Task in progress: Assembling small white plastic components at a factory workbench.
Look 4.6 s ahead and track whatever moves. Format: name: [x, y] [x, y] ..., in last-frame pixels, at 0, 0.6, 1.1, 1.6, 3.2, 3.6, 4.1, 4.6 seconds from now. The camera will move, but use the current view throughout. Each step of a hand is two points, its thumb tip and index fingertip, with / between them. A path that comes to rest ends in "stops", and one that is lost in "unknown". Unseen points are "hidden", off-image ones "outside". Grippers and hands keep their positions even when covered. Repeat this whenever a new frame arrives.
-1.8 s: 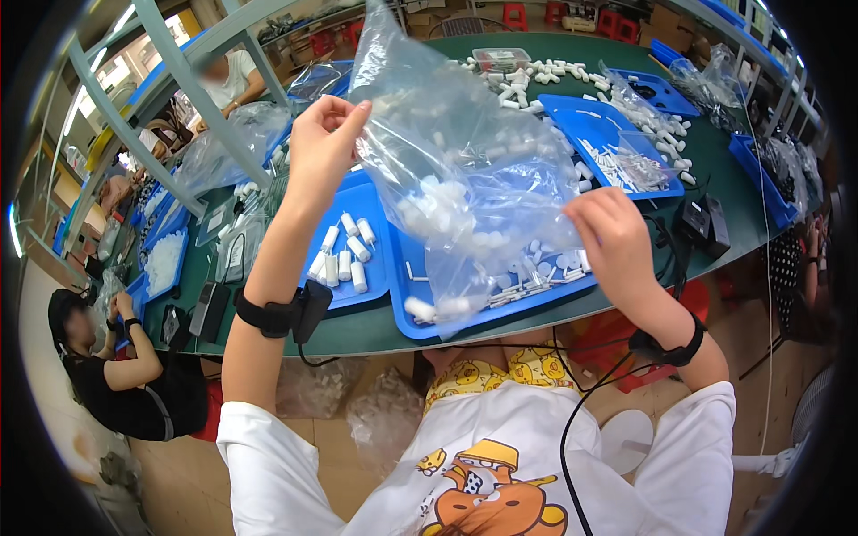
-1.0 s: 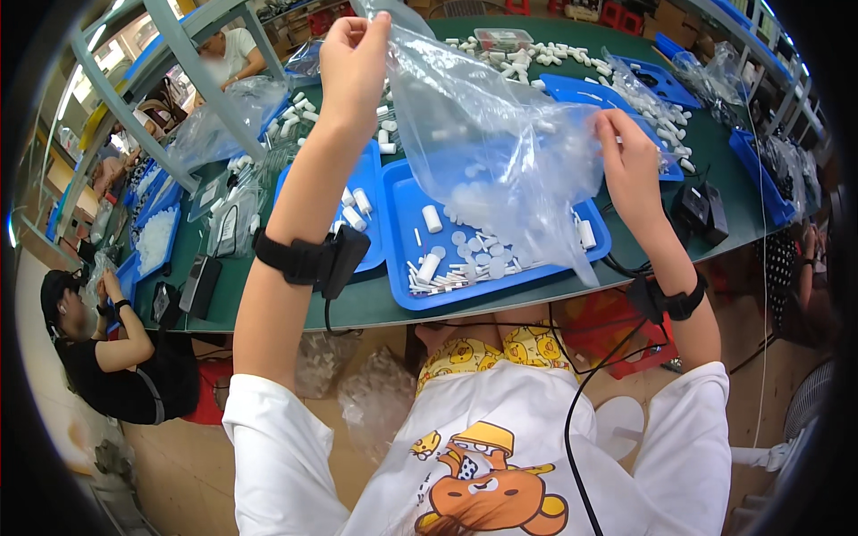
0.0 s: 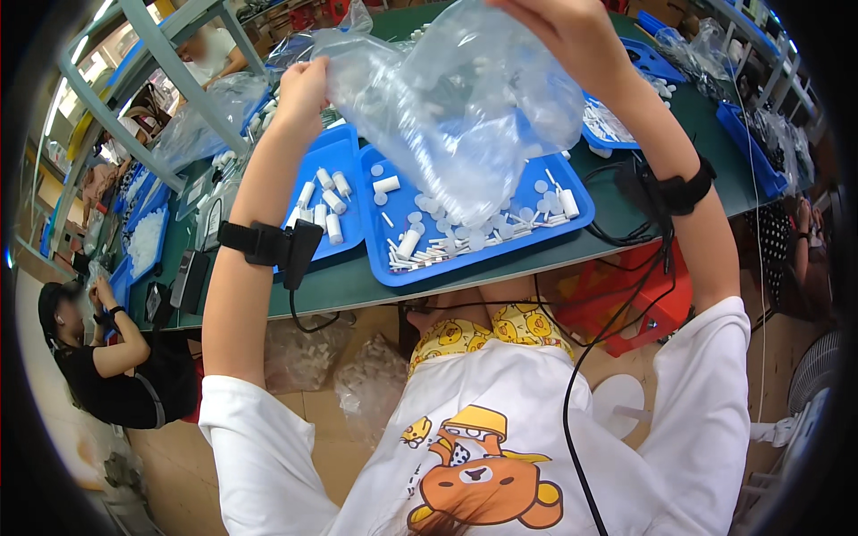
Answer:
clear plastic bag: [456, 107] [425, 176] [431, 154] [450, 125] [392, 183] [447, 200] [470, 213] [520, 288]
left hand: [328, 55]/[329, 64] [334, 143]/[336, 134] [327, 135]/[331, 130] [297, 95]/[304, 88] [327, 226]/[345, 168] [363, 262]/[380, 205] [413, 300]/[398, 233] [389, 363]/[441, 327]
right hand: [500, 7]/outside [561, 94]/[561, 85] [540, 115]/[549, 124] [583, 82]/[593, 87] [525, 271]/[525, 251] [493, 302]/[475, 265] [501, 287]/[491, 237] [509, 321]/[487, 278]

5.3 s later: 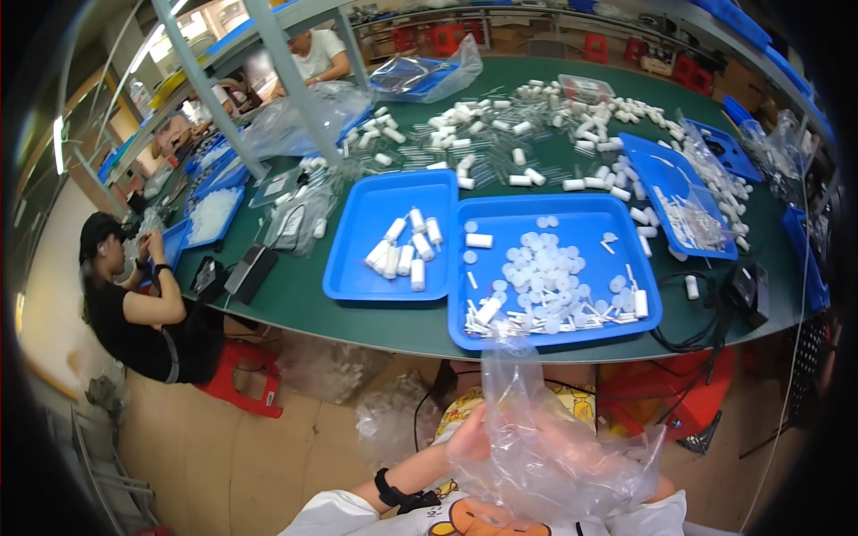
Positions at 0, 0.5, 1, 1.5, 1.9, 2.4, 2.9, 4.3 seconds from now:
clear plastic bag: [543, 449] [546, 460] [546, 449] [520, 446] [473, 437] [487, 440] [469, 455] [477, 87]
left hand: [489, 398]/[525, 409] [514, 404]/[547, 413] [536, 394]/[570, 408] [481, 408]/[494, 398] [394, 412]/[407, 413] [417, 481]/[439, 447] [452, 471]/[476, 434] [453, 439]/[490, 383]
right hand: [522, 423]/[509, 419] [511, 457]/[501, 447] [534, 469]/[525, 461] [541, 450]/[532, 441] [607, 376]/[602, 358] [560, 403]/[555, 370] [491, 464]/[468, 436] [603, 430]/[608, 419]

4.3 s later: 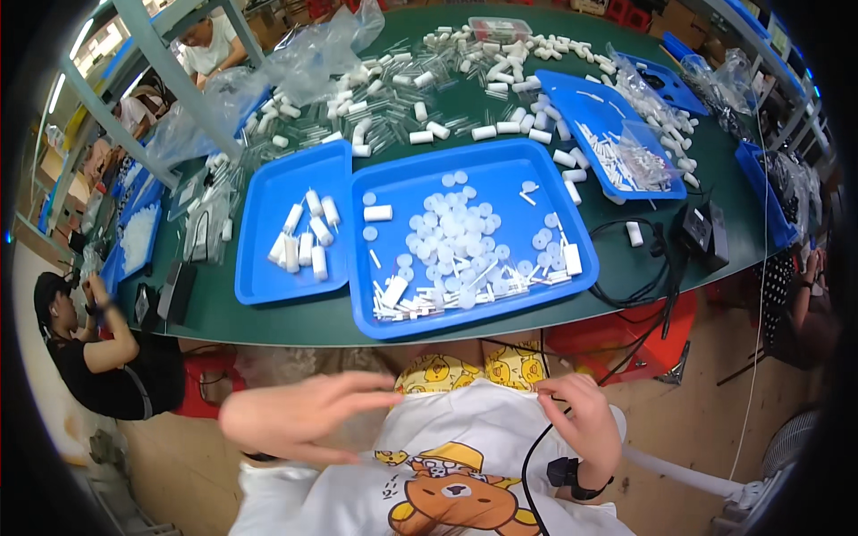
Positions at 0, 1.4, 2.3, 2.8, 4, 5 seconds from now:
white cylinder sleeve: [572, 259] [572, 259] [572, 259] [572, 259] [564, 271] [511, 285]
translucent white disc: hidden hidden [485, 286] [571, 253] [603, 252] [528, 270]
thin white rod with red wire: hidden hidden [501, 294] [560, 271] [591, 276] [517, 284]
left hand: [366, 447]/[393, 383] [437, 318]/[429, 288] [487, 313]/[470, 253] [541, 301]/[530, 247] [566, 278]/[556, 246] [508, 290]/[510, 259]
right hand: [544, 402]/[547, 390] [504, 284]/[494, 259] [491, 309]/[482, 272] [566, 268]/[576, 247] [611, 256]/[602, 248] [511, 290]/[519, 255]

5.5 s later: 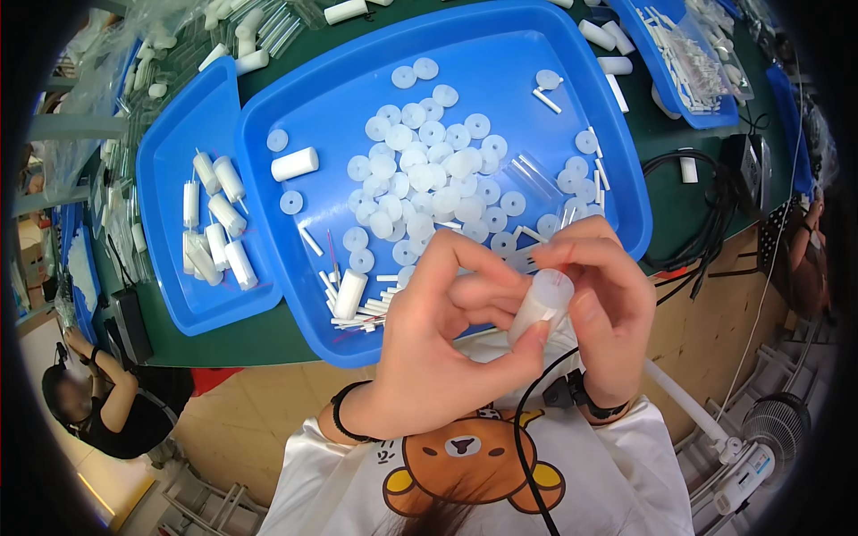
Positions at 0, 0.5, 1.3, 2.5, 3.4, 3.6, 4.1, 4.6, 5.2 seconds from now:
white cylinder sleeve: [539, 312] [535, 311] [568, 227] [516, 337] [492, 340] [501, 329] [492, 318] [472, 308] [456, 339]
translucent white disc: [552, 285] [568, 288] [571, 216] [574, 346] [539, 340] [531, 306] [509, 293] [481, 299] hidden
thin white rod with red wire: hidden hidden hidden hidden hidden hidden [524, 270] [485, 278] [470, 284]
clear glass tube: [536, 178] [536, 178] [536, 178] [489, 340] [480, 349] [514, 348] [509, 333] [492, 341] [472, 349]
left hand: [540, 334]/[516, 282] [543, 334]/[525, 301] [442, 294]/[455, 273] [502, 359]/[505, 288] [503, 368]/[489, 331] [486, 342]/[507, 334] [483, 317]/[534, 326] [470, 313]/[515, 298] [455, 293]/[501, 294]
right hand: [547, 304]/[546, 256] [556, 317]/[560, 266] [558, 229]/[567, 204] [501, 379]/[525, 315] [470, 377]/[473, 306] [481, 353]/[476, 262] [510, 322]/[516, 273] [490, 323]/[487, 293] [465, 371]/[469, 301]

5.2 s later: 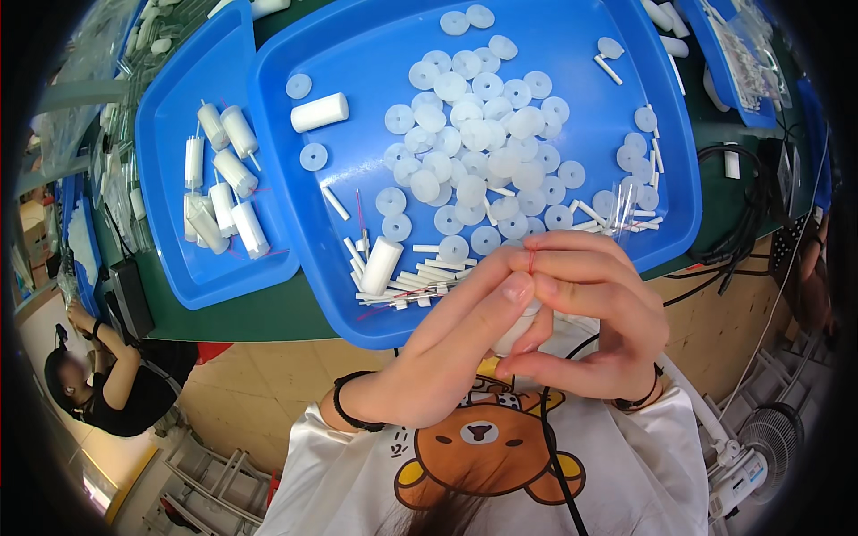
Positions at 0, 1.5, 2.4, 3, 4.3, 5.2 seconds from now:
white cylinder sleeve: [517, 328] [528, 347] [518, 336] hidden [512, 325] [515, 316]
translucent white disc: hidden [532, 333] [518, 328] hidden [512, 318] [516, 311]
clear glass tube: [515, 332] [528, 348] hidden hidden hidden hidden
left hand: [516, 272]/[558, 275] [535, 350]/[552, 349] [523, 339]/[529, 352] [525, 334]/[527, 342] [517, 340]/[530, 326] [526, 317]/[535, 317]
right hand: [511, 360]/[535, 284] [549, 336]/[535, 311] [490, 363]/[499, 308] [483, 354]/[493, 319] [489, 356]/[497, 312] [499, 335]/[498, 305]

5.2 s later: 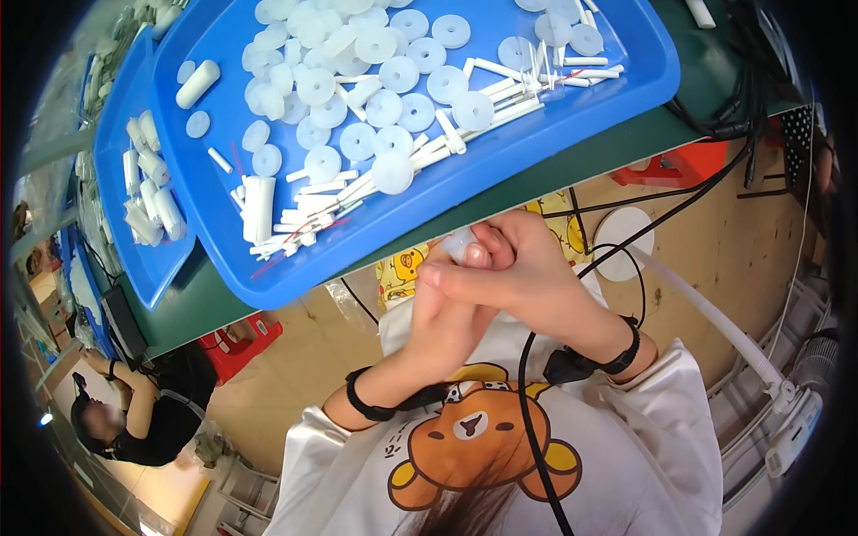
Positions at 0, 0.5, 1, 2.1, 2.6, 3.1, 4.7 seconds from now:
white cylinder sleeve: [459, 251] [445, 270] [447, 286] [448, 397] [449, 389] [450, 365] [145, 275]
translucent white disc: [457, 243] [441, 255] [446, 279] [445, 362] [444, 351] [448, 323] [149, 263]
thin white rod with red wire: hidden hidden hidden [421, 354] [425, 339] [423, 314] hidden
clear glass tube: hidden [445, 271] hidden [448, 401] [449, 393] [450, 369] [144, 277]
left hand: [470, 248]/[493, 249] [452, 271]/[474, 276] [468, 267]/[478, 288] [405, 408]/[461, 401] [404, 380]/[463, 390] [407, 376]/[477, 354] [143, 278]/[118, 280]
right hand: [433, 277]/[437, 242] [430, 334]/[435, 254] [425, 316]/[426, 254] [430, 433]/[427, 357] [418, 426]/[434, 365] [410, 396]/[417, 312] [344, 520]/[281, 512]

